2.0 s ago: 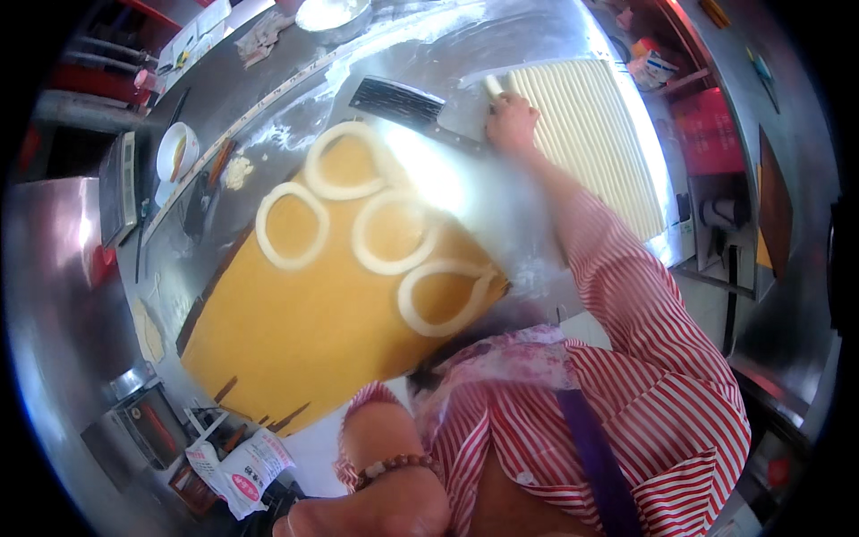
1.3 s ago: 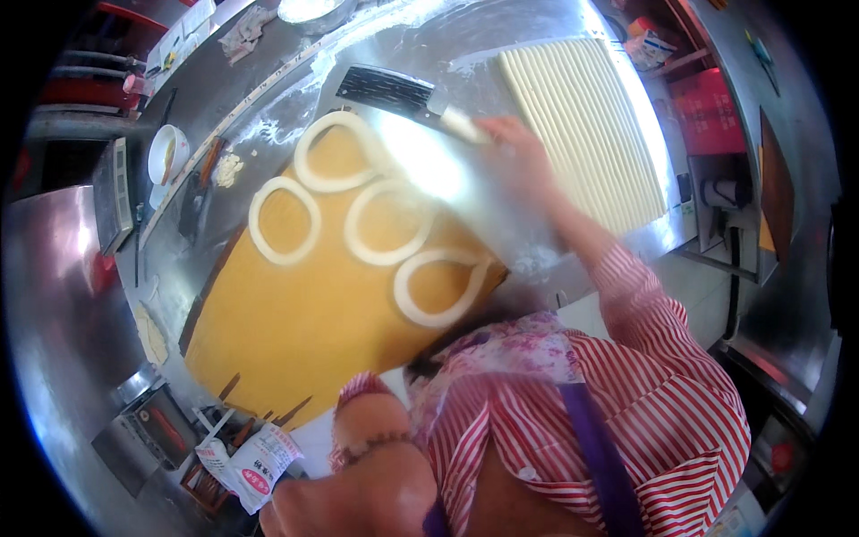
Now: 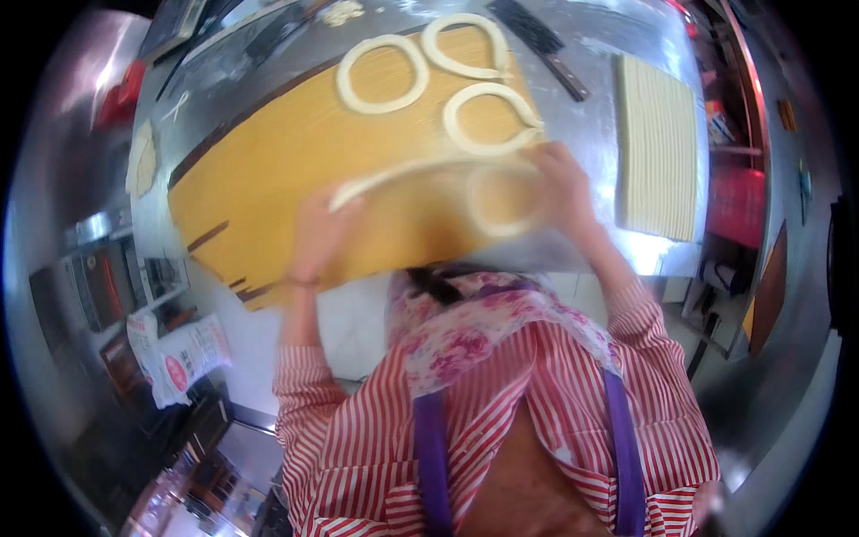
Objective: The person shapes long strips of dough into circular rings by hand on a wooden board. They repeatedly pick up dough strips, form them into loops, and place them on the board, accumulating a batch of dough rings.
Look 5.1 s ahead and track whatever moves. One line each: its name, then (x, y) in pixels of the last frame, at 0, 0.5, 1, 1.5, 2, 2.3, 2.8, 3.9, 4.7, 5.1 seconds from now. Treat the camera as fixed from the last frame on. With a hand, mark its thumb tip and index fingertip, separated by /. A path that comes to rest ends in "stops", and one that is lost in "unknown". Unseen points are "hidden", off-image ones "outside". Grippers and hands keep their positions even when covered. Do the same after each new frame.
white dough strip (ring): (436, 161) (357, 188) (402, 176) (389, 168) (408, 140) (418, 141) (416, 144) (421, 143) stops
left hand: (361, 201)/(361, 188) (305, 253)/(295, 238) (307, 248)/(298, 236) (302, 230)/(295, 221) (378, 187)/(355, 175) (388, 170)/(373, 161) (409, 206)/(413, 200) (429, 183)/(426, 173) (422, 168)/(426, 160) (442, 187)/(434, 177)
right hand: (531, 176)/(524, 155) (407, 178)/(389, 163) (340, 211)/(337, 204) (469, 166)/(463, 155) (459, 168)/(469, 147) (468, 151)/(472, 138) (463, 183)/(450, 175) (436, 190)/(437, 167) (433, 179)/(434, 150) (465, 180)/(446, 166)

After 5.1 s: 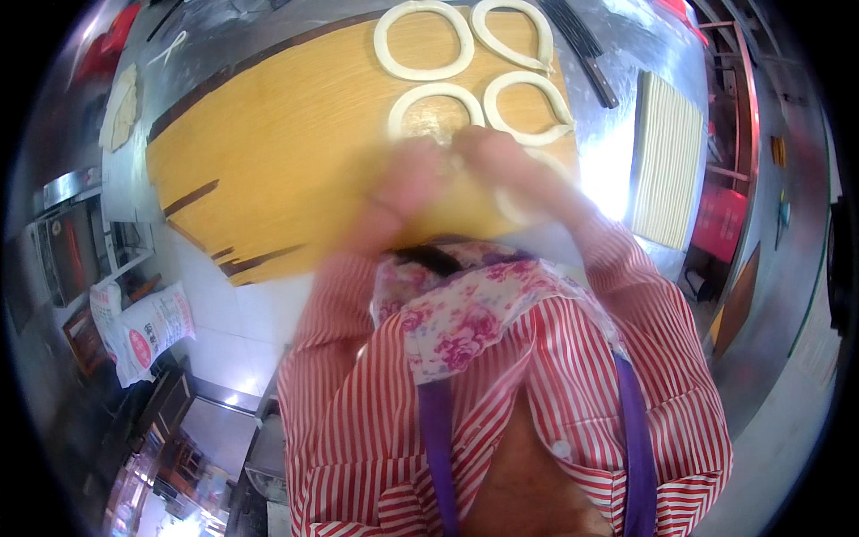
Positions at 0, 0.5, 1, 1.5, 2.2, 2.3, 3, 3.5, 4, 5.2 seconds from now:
left hand: (448, 168)/(440, 158) (446, 167)/(445, 147) (433, 164)/(432, 160) (440, 156)/(434, 156) (442, 159)/(438, 161) (441, 161)/(438, 160) (431, 172)/(434, 156) (439, 164)/(439, 155) (443, 162)/(442, 156) (444, 186)/(450, 159)
right hand: (471, 165)/(454, 148) (467, 151)/(463, 143) (459, 162)/(459, 154) (458, 152)/(460, 149) (456, 160)/(453, 154) (457, 160)/(454, 153) (460, 162)/(454, 147) (461, 158)/(458, 151) (458, 159)/(453, 151) (489, 123)/(488, 102)

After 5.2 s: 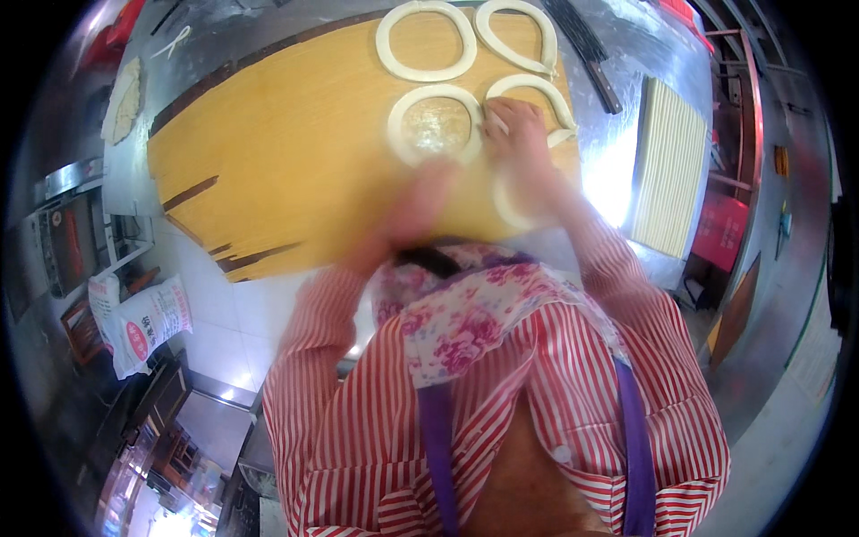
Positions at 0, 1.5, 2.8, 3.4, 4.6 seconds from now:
left hand: (441, 188)/(448, 161) (427, 119)/(422, 100) (444, 138)/(441, 111) (438, 133)/(447, 119) (426, 117)/(422, 101)
right hand: (488, 126)/(487, 105) (461, 125)/(461, 115) (461, 105)/(461, 96) (453, 180)/(452, 168) (449, 103)/(449, 92)

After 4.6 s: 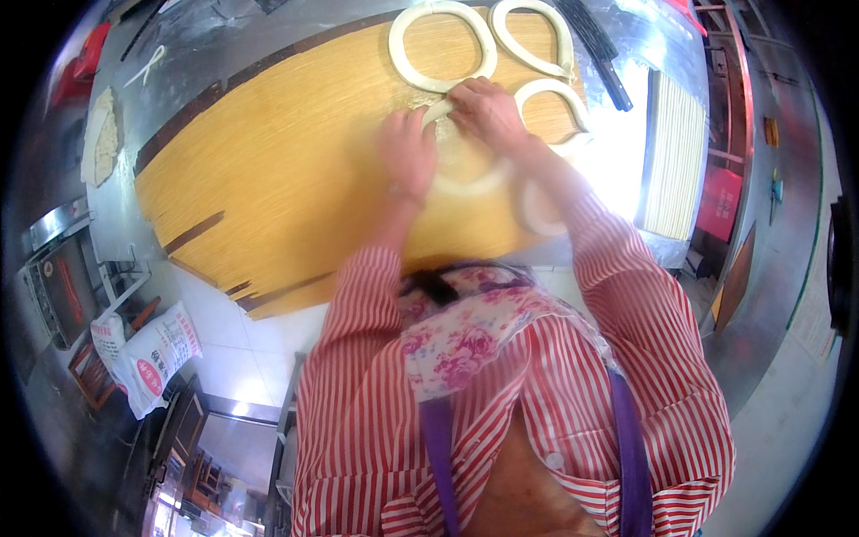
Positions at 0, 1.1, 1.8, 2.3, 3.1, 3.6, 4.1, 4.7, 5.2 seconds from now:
white dough strip (ring): (463, 148) (464, 147) (465, 149) (461, 152) (388, 151) stops
long white dough strip: hidden hidden hidden (648, 149) (630, 124) (592, 186) (550, 208) (438, 181) (443, 183)
left hand: (430, 126)/(425, 110) (467, 172)/(471, 143) (443, 143)/(449, 127) (431, 117)/(428, 102) (420, 172)/(419, 143) (536, 156)/(556, 143) (470, 246)/(481, 224) (311, 213)/(317, 188) (283, 198)/(284, 181)
right hand: (454, 111)/(453, 99) (501, 192)/(490, 173) (474, 114)/(479, 97) (606, 165)/(622, 154) (613, 99)/(630, 87) (553, 179)/(556, 153) (574, 198)/(579, 189) (512, 191)/(506, 172) (522, 205)/(520, 187)

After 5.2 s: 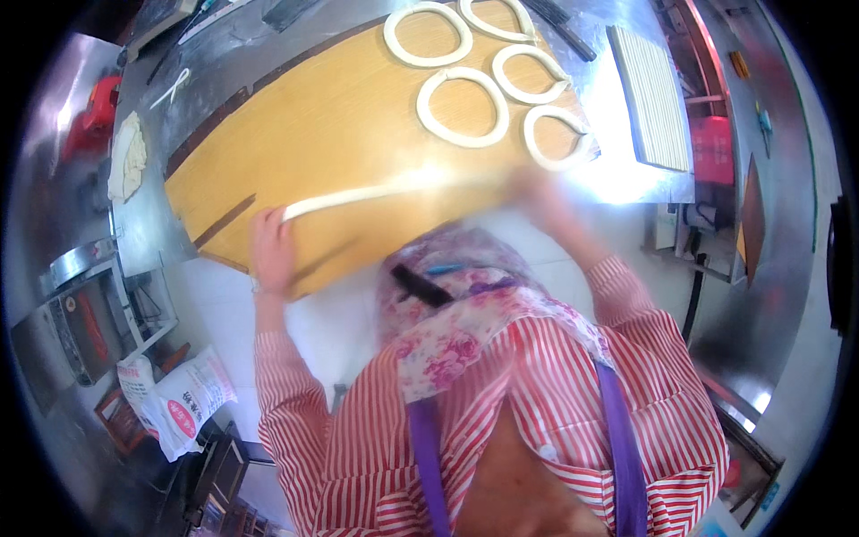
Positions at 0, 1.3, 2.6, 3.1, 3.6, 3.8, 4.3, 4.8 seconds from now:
white dough strip (ring): (463, 106) (438, 117) (438, 127) (451, 155) (499, 200) stops
long white dough strip: (400, 185) (380, 267) stops
white dough ring: (428, 35) (428, 35) (428, 35) (428, 35) (428, 35) (427, 41) (440, 61) (452, 68)
left hand: (285, 226)/(283, 210) (410, 95)/(394, 80) (400, 130)/(380, 119) (420, 131)/(408, 112) (419, 103)/(395, 85) (401, 64)/(370, 53) (396, 74)/(366, 61) (435, 35)/(439, 13)
right hand: (509, 194)/(504, 177) (447, 94)/(449, 72) (472, 130)/(490, 129) (456, 119)/(459, 101) (476, 81)/(484, 69) (472, 54)/(485, 50) (497, 62)/(506, 58) (451, 30)/(445, 16)

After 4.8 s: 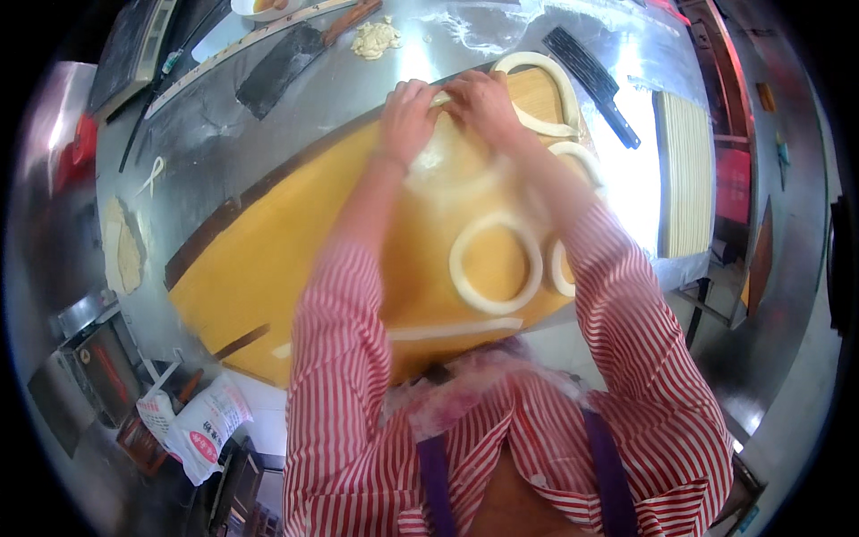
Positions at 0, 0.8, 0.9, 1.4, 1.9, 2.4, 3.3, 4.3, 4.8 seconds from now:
white dough strip (ring): (495, 263) (495, 263) (495, 263) (495, 263) (495, 263) (495, 263) (502, 268) (477, 281) (477, 281)
long white dough strip: (397, 334) (397, 334) (397, 334) (397, 334) (397, 334) (397, 334) (397, 334) (389, 357) (356, 357)
white dough ring: (452, 141) (449, 144) (447, 143) (444, 139) (445, 145) (452, 148) (440, 166) stops
left hand: (437, 110)/(439, 89) (447, 110)/(448, 94) (443, 112)/(442, 90) (419, 140)/(410, 120) (424, 139)/(410, 117) (436, 148)/(433, 136) (477, 260)/(476, 228) (351, 319)/(342, 301) (322, 320)/(315, 308)
right hand: (450, 104)/(445, 91) (497, 141)/(491, 119) (496, 145)/(491, 120) (440, 112)/(429, 99) (441, 173)/(439, 156) (474, 153)/(478, 126) (524, 239)/(531, 222) (469, 310)/(465, 295) (463, 295)/(463, 277)

